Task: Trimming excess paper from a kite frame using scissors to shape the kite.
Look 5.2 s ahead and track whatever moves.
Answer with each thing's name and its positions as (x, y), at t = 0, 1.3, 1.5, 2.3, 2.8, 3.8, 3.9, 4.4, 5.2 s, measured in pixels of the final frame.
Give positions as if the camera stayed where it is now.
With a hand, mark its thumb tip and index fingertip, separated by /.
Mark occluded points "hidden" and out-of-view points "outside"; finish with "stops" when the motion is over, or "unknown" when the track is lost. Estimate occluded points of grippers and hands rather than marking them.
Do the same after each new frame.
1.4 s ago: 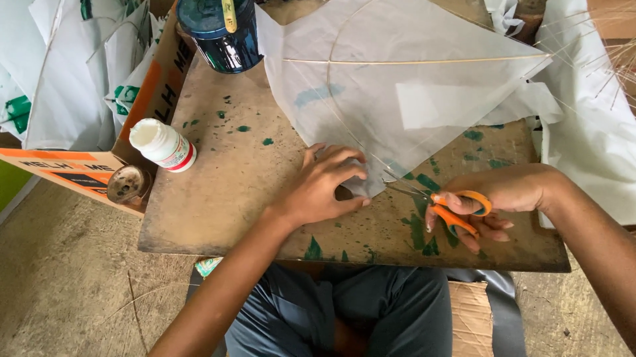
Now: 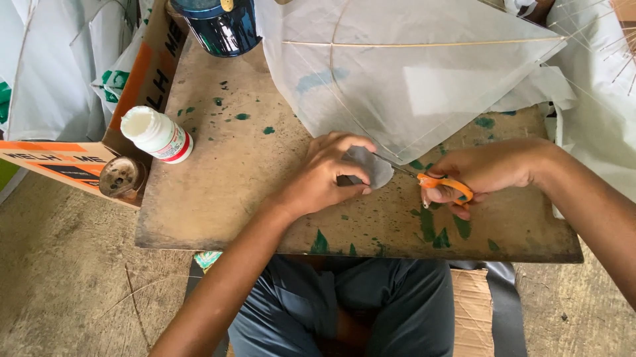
orange-handled scissors: (425, 178) (419, 174) (419, 173) (415, 172) (412, 170) (402, 164) (401, 165) (397, 162) (394, 158)
left hand: (367, 195)/(364, 189) (374, 184)/(342, 116) (374, 184)/(342, 116) (375, 182)/(343, 116) (374, 184)/(343, 114) (375, 184)/(340, 113) (375, 184)/(340, 113) (375, 185)/(339, 114) (374, 188)/(339, 119)
right hand: (424, 197)/(454, 200) (420, 184)/(428, 208) (422, 176)/(428, 207) (411, 181)/(422, 205) (408, 180)/(420, 203) (398, 170)/(415, 199) (396, 170)/(419, 198) (385, 171)/(417, 194) (382, 168)/(410, 192)

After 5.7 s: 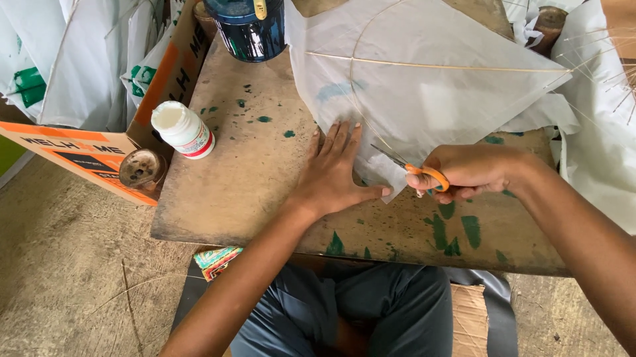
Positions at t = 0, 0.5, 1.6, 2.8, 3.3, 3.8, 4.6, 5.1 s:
orange-handled scissors: (411, 169) (408, 163) (410, 166) (396, 162) (389, 156) (392, 154) (392, 155) (387, 153)
left hand: (391, 193)/(359, 126) (392, 195)/(359, 126) (377, 180)/(349, 122) (378, 179)/(343, 117) (376, 179)/(342, 115) (372, 170)/(334, 112) (373, 175)/(337, 127) (372, 175)/(336, 127)
right hand: (405, 182)/(427, 199) (399, 175)/(426, 193) (394, 182)/(426, 191) (383, 173)/(403, 179) (371, 167)/(400, 175) (380, 164)/(401, 175) (381, 167)/(399, 174) (377, 163)/(393, 173)

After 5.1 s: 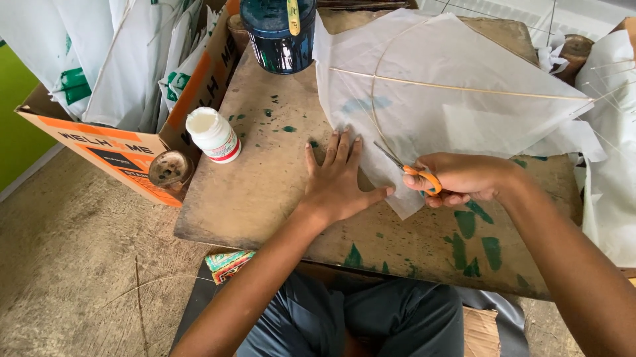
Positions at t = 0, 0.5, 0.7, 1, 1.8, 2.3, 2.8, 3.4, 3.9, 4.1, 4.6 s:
orange-handled scissors: (408, 170) (407, 169) (407, 169) (407, 167) (402, 163) (396, 159) (401, 163) (406, 168) (407, 173) (411, 177) (417, 172)
right hand: (399, 179)/(413, 189) (395, 177)/(410, 189) (396, 178)/(411, 189) (398, 174)/(412, 189) (388, 174)/(407, 183) (383, 164)/(406, 179) (391, 172)/(409, 183) (398, 175)/(413, 188) (395, 182)/(416, 194) (398, 186)/(416, 198) (409, 177)/(425, 190)

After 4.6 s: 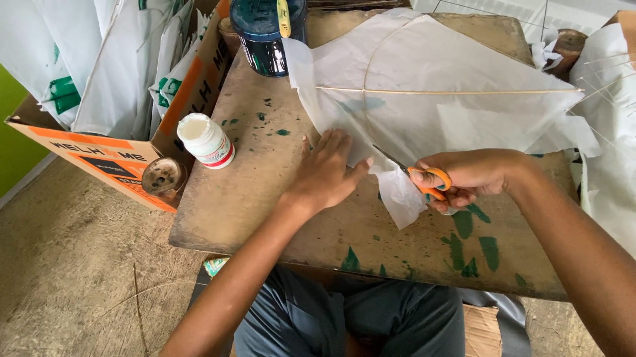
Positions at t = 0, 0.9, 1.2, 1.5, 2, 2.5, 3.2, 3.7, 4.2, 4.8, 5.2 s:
orange-handled scissors: (411, 173) (403, 173) (399, 170) (398, 171) (398, 171) (394, 165) (390, 161) stops
left hand: (366, 160)/(349, 139) (378, 180)/(348, 137) (374, 181)/(348, 138) (378, 182)/(348, 138) (378, 183)/(347, 137) (379, 186)/(347, 139) (379, 185)/(346, 140) (378, 186)/(346, 140) (364, 173)/(338, 131) (368, 177)/(341, 135) (359, 168)/(339, 136)
right hand: (404, 177)/(421, 190) (396, 181)/(410, 192) (389, 179)/(409, 189) (388, 179)/(408, 187) (392, 183)/(407, 189) (383, 172)/(404, 183) (377, 167)/(396, 181) stops

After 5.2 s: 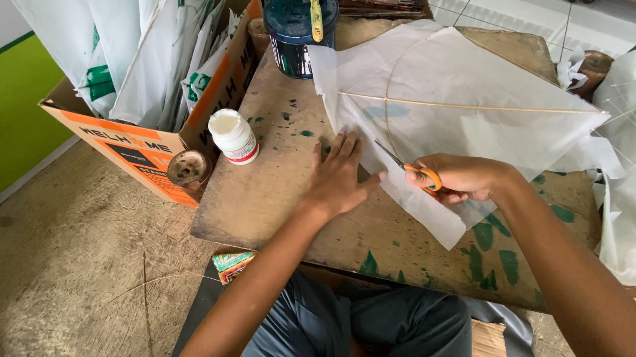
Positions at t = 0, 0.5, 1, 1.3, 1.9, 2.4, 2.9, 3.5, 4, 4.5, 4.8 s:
orange-handled scissors: (409, 168) (403, 163) (407, 164) (408, 165) (399, 160) (398, 156) (394, 154) (390, 151) (389, 151) (386, 147) (386, 146)
left hand: (383, 173)/(363, 141) (385, 174)/(362, 140) (384, 177)/(358, 141) (389, 184)/(367, 144) stops
right hand: (400, 174)/(419, 188) (392, 170)/(413, 185) (398, 170)/(415, 184) (399, 171)/(416, 184) (387, 166)/(408, 181) (384, 163)/(407, 176) (379, 161)/(402, 176) (377, 157)/(402, 170) (376, 160)/(403, 168) (372, 151)/(397, 164) (373, 154)/(398, 164)

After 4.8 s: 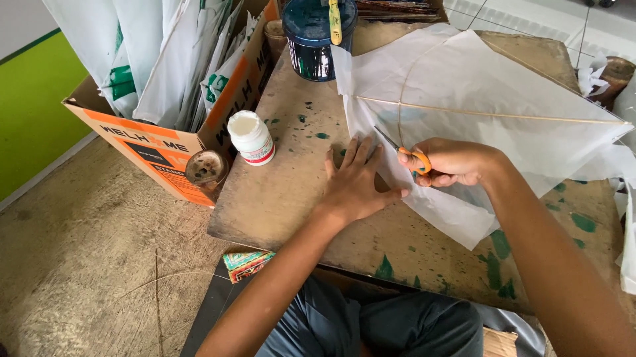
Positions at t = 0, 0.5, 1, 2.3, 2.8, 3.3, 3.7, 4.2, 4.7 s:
orange-handled scissors: (403, 151) (403, 151) (399, 150) (410, 154) (414, 162) stops
left hand: (403, 192)/(381, 150) (391, 170)/(367, 133) (394, 170)/(366, 134) (399, 186)/(377, 150) (414, 215)/(385, 169) (387, 186)/(388, 169) (402, 186)/(383, 158) (390, 180)/(382, 158) (388, 176)/(385, 159)
right hand: (390, 159)/(415, 169) (386, 158)/(412, 171) (381, 156)/(408, 168) (397, 164)/(421, 171) (404, 172)/(427, 181) (404, 169)/(424, 181) (402, 169)/(424, 180) stops

